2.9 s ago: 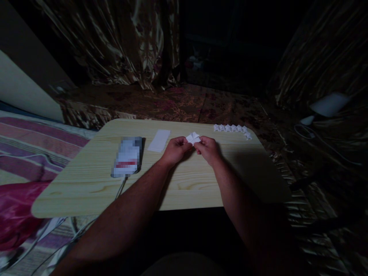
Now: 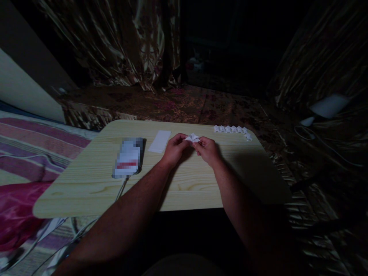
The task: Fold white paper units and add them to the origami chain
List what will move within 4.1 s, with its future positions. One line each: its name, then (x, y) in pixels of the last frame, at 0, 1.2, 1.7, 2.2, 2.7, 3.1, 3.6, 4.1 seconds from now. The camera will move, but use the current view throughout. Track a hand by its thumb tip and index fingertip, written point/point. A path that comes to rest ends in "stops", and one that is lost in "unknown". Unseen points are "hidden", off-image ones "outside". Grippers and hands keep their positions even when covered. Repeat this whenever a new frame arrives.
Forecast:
white folded paper star: (193, 139) (189, 140) (188, 140) (192, 142) (192, 145) (192, 147) stops
left hand: (191, 142)/(189, 142) (185, 141)/(185, 135) (186, 141)/(186, 136) (187, 142)/(186, 134) (191, 145)/(191, 141) (191, 145)/(191, 143) (189, 145)/(189, 143) (191, 143)/(189, 138)
right hand: (193, 143)/(195, 145) (194, 143)/(194, 140) (188, 149)/(189, 141) (195, 144)/(192, 141) stops

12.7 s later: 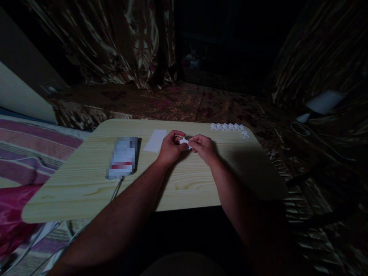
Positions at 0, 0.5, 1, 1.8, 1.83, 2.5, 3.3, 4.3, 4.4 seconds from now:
white folded paper star: (186, 142) (186, 143) (185, 142) (186, 143) (186, 142) (184, 141) (185, 141) (191, 137) (193, 132)
left hand: (189, 146)/(184, 136) (188, 146)/(185, 137) (187, 146)/(184, 135) (188, 145)/(185, 136) (188, 145)/(185, 136) (191, 145)/(187, 137) (189, 142)/(187, 137) (192, 135)/(191, 128) (192, 133)/(190, 126)
right hand: (189, 142)/(190, 142) (191, 143)/(192, 144) (191, 144)/(191, 144) (191, 143)/(189, 144) (191, 143)/(189, 144) (189, 143)/(188, 144) (190, 139)/(190, 139) (190, 129)/(192, 131) (192, 125)/(193, 128)

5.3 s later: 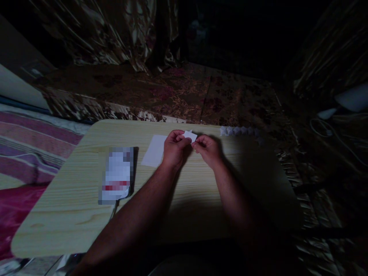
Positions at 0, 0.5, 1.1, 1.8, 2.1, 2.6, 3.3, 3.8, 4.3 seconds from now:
white folded paper star: (190, 136) (192, 141) (193, 143) (193, 145) (194, 145) (194, 146) (194, 147) (194, 146) (193, 143)
left hand: (191, 140)/(184, 135) (192, 142)/(191, 137) (193, 143)/(190, 140) (193, 144)/(191, 142) (193, 144)/(191, 143) (193, 144)/(191, 141) (193, 144)/(191, 142) (195, 145)/(192, 141) (194, 144)/(190, 136)

